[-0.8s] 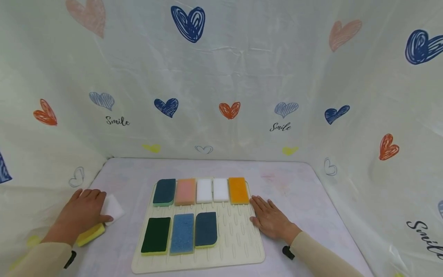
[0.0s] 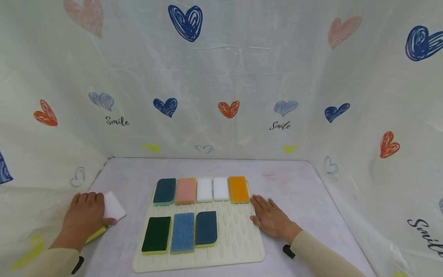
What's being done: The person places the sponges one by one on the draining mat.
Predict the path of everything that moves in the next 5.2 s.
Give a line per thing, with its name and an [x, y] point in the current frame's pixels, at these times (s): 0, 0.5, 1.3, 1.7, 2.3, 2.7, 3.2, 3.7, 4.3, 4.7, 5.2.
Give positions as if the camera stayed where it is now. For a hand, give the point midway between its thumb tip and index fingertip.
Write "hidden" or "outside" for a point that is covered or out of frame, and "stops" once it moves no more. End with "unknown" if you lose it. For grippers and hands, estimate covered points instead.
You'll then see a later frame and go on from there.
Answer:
white sponge: [111, 206] [112, 208] [134, 187] [157, 183] [198, 190] [221, 196] [234, 222] [230, 225] stops
left hand: [99, 215] [103, 215] [126, 192] [150, 187] [192, 192] [217, 202] [230, 224] [227, 227] [225, 229] stops

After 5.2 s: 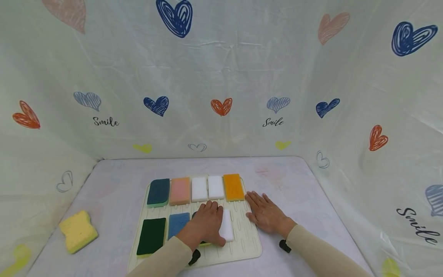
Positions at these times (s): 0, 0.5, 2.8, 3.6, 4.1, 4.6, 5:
yellow wavy sponge: [78, 232] [78, 232] hidden [102, 203] [169, 189] [227, 209] [242, 217]

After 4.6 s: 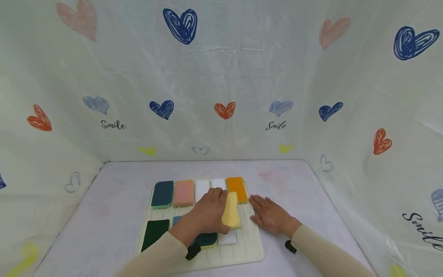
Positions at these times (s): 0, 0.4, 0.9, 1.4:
yellow wavy sponge: [230, 211] [245, 218] [247, 221] [247, 222]
left hand: [225, 211] [242, 219] [244, 224] [245, 224]

